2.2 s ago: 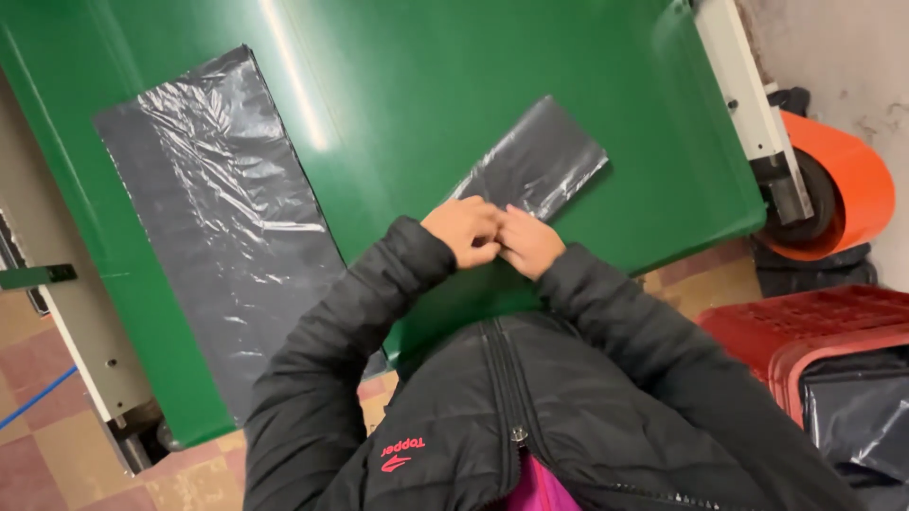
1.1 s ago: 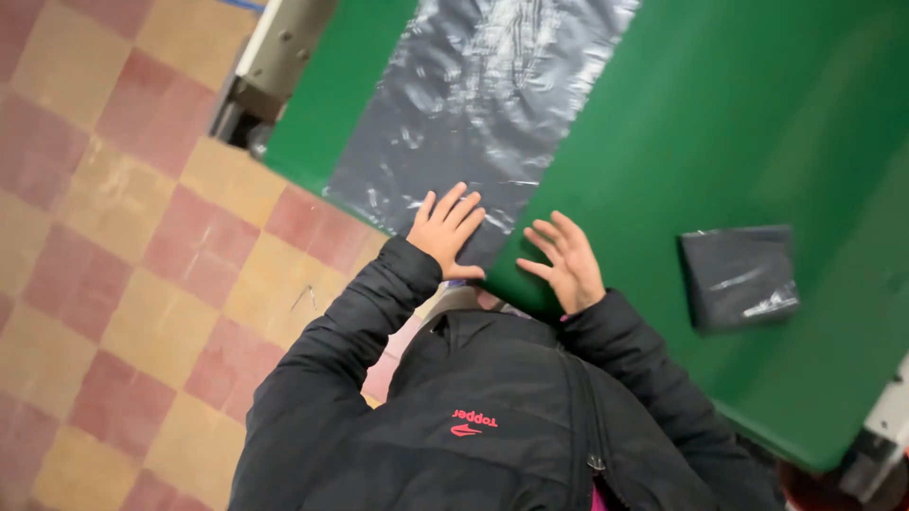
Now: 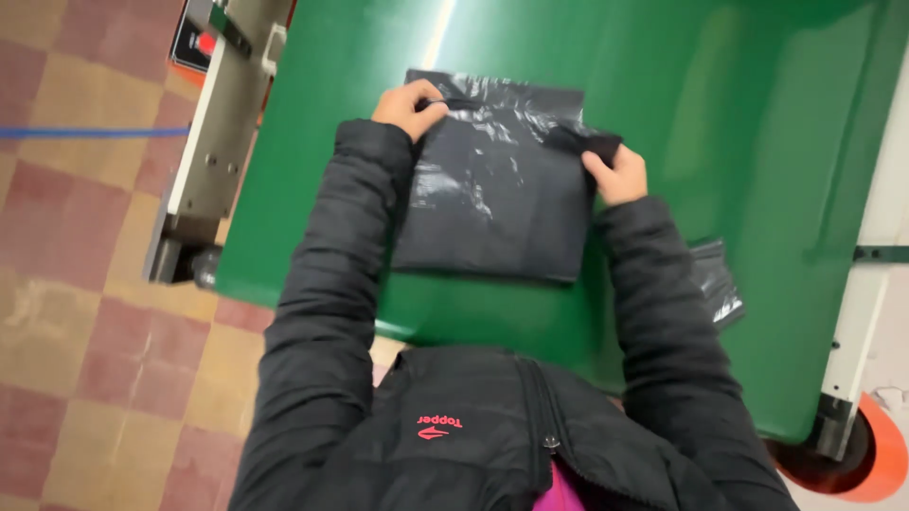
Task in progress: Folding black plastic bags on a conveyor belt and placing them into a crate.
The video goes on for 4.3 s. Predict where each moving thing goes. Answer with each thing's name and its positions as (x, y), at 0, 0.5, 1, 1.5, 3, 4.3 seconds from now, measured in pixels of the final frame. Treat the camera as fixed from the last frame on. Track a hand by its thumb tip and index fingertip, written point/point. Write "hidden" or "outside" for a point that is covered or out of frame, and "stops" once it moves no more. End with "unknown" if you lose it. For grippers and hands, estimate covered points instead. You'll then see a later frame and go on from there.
black plastic bag: (714, 284) (714, 284) (714, 284) (714, 284) (735, 282) outside
black plastic bag: (494, 182) (495, 160) (497, 189) (505, 219) (777, 292) outside
left hand: (443, 119)/(441, 114) (462, 109)/(448, 89) (372, 153)/(421, 156) (430, 256)/(436, 243) (749, 251)/(745, 223) (725, 373)/(741, 364)
right hand: (585, 158)/(586, 151) (534, 112)/(544, 91) (548, 232)/(546, 226) (542, 259)/(541, 248) (763, 293)/(806, 303) outside

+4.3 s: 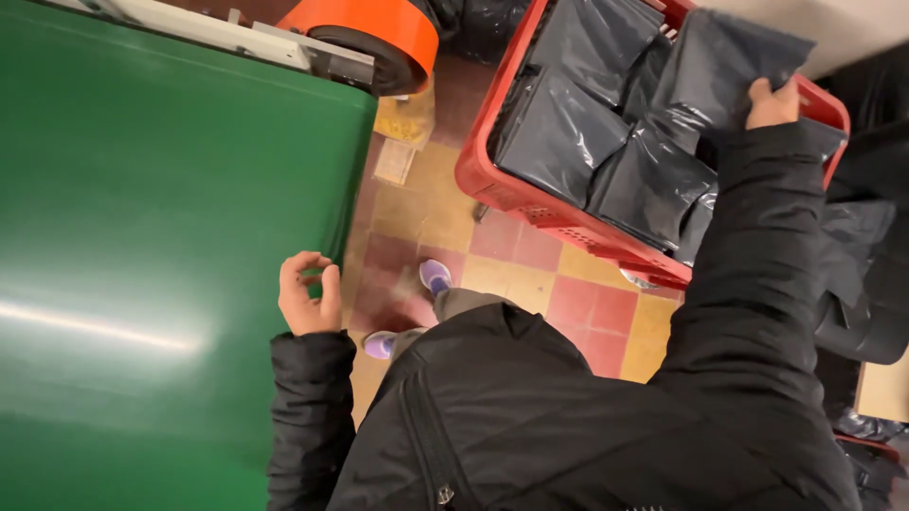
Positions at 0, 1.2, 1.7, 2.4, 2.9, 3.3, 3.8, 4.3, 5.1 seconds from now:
black plastic bag: hidden outside outside (155, 265) (168, 317) (231, 255) (199, 280) (230, 299) (312, 245)
left hand: (332, 265)/(316, 253) (254, 347)/(232, 351) (303, 291)/(258, 276) (348, 336)/(312, 317) (155, 369)/(151, 366) (145, 290)/(139, 294) (238, 281)/(214, 259) (215, 369)/(202, 352) (271, 278)/(271, 277)
right hand: (757, 72)/(768, 51) (291, 189)/(278, 170) (307, 132)/(305, 91) (345, 179)/(348, 143) (238, 191)/(236, 183) (193, 184)/(151, 150) (165, 202)/(148, 195) (308, 250)/(292, 254) (358, 245)/(351, 239)

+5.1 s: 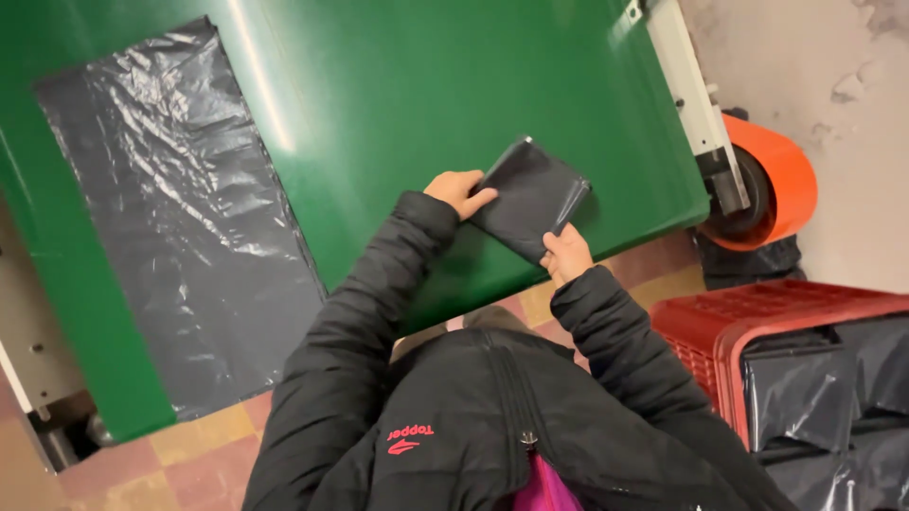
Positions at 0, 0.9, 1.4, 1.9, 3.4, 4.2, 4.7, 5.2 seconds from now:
black plastic bag: (528, 199) (555, 191) stops
black plastic bag: (182, 220) (198, 239) (295, 252) (294, 217) (279, 181) (317, 212) (356, 208) (516, 186)
left hand: (494, 191)/(484, 188) (288, 360)/(283, 353) (255, 370)/(246, 350) (198, 201)/(213, 161) (230, 194)/(252, 177) (304, 286)/(300, 280) (310, 213)/(290, 216) (470, 175)/(455, 170)
right hand: (548, 232)/(545, 222) (322, 365)/(282, 322) (421, 301)/(420, 294) (315, 166)/(295, 151) (272, 105)/(257, 90) (318, 277)/(290, 263) (381, 233)/(373, 225) (535, 195)/(576, 163)

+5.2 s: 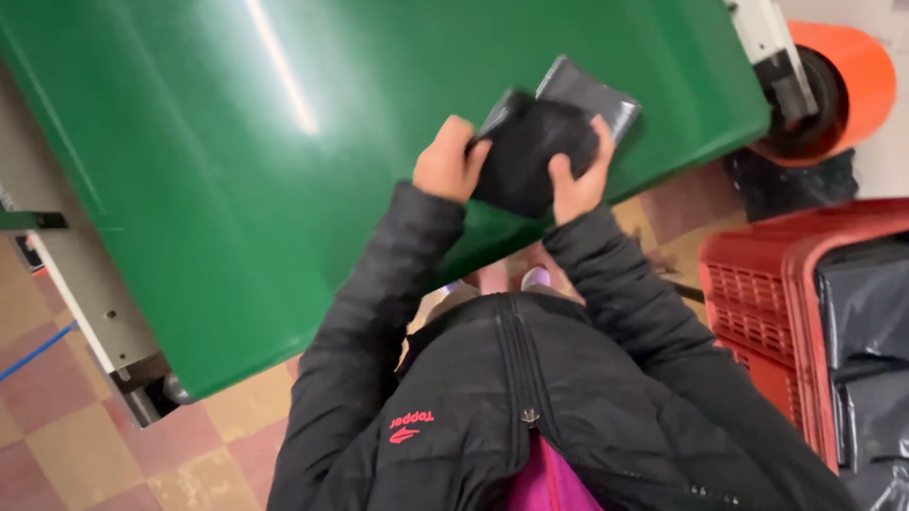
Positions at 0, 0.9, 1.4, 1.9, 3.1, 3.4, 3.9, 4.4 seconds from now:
black plastic bag: (594, 99) (670, 131) outside hidden hidden hidden hidden hidden
black plastic bag: (531, 153) (650, 121) outside hidden hidden hidden hidden hidden
black plastic bag: hidden hidden hidden hidden (557, 17) (569, 67) (566, 81) (537, 79)
left hand: (484, 146)/(468, 141) (640, 116)/(640, 92) (748, 172)/(773, 145) (524, 183)/(515, 196) (591, 195)/(581, 138) (579, 245)/(579, 184) (534, 211)/(531, 202) (440, 36)/(422, 35)
right hand: (552, 160)/(592, 123) (658, 121)/(706, 60) outside outside (662, 99)/(710, 75) (677, 142)/(712, 120) (752, 116)/(735, 116) outside

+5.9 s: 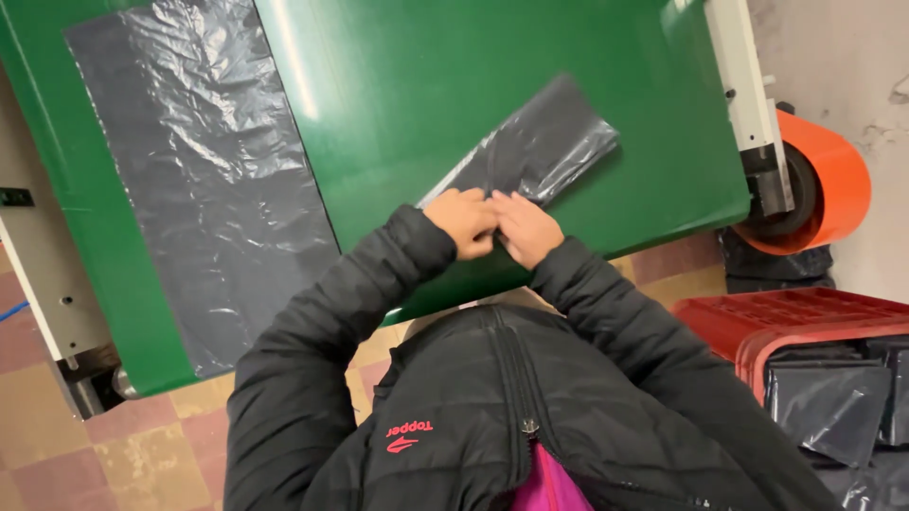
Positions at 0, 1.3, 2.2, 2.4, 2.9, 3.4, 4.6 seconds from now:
black plastic bag: (523, 156) (522, 182) stops
black plastic bag: (202, 177) (127, 304) (270, 211) (266, 206) (227, 198) (239, 228) (329, 245)
left hand: (488, 234)/(483, 225) (287, 363)/(273, 357) (208, 178)/(215, 171) (215, 183)/(208, 174) (225, 200)/(202, 183) (198, 254)/(246, 227) (327, 227)/(317, 226)
right hand: (503, 235)/(487, 210) (318, 374)/(287, 332) (315, 107)/(314, 100) (312, 102)/(317, 92) (299, 114)/(289, 99) (364, 207)/(351, 207) (388, 257)/(386, 245)

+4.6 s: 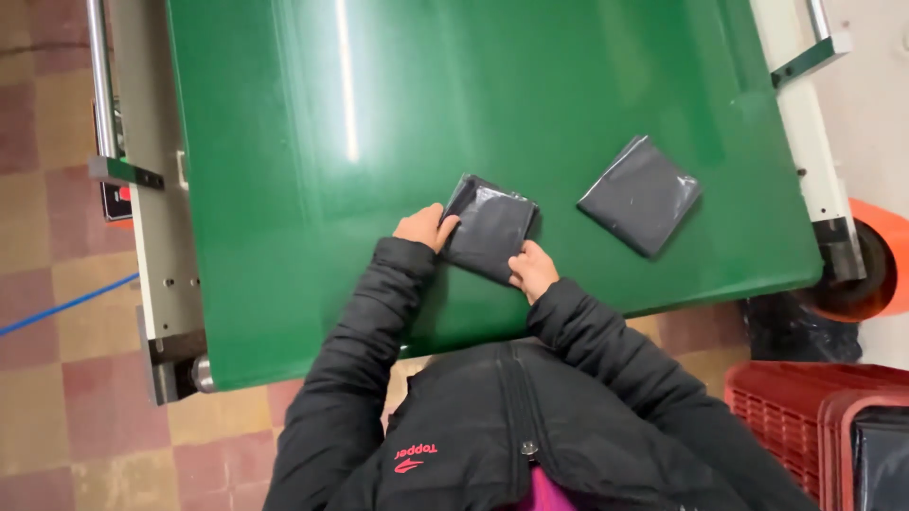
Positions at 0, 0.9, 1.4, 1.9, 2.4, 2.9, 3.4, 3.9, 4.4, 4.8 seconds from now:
black plastic bag: (641, 196) (714, 181) (689, 186) (855, 329) outside outside hidden hidden hidden hidden
black plastic bag: (489, 229) (706, 179) (697, 180) outside outside outside hidden hidden hidden hidden
left hand: (459, 219)/(444, 219) (675, 148)/(658, 145) (691, 152)/(667, 126) outside (800, 352)/(820, 338) (747, 311)/(756, 292) (703, 277)/(685, 285) (703, 306)/(698, 278) (691, 299)/(706, 280) (701, 338)/(699, 327)
right hand: (509, 254)/(505, 243) (723, 191)/(773, 172) (723, 190)/(769, 163) (891, 344)/outside outside outside outside (803, 199)/(837, 183) (793, 240)/(810, 233) (898, 309)/(881, 292)

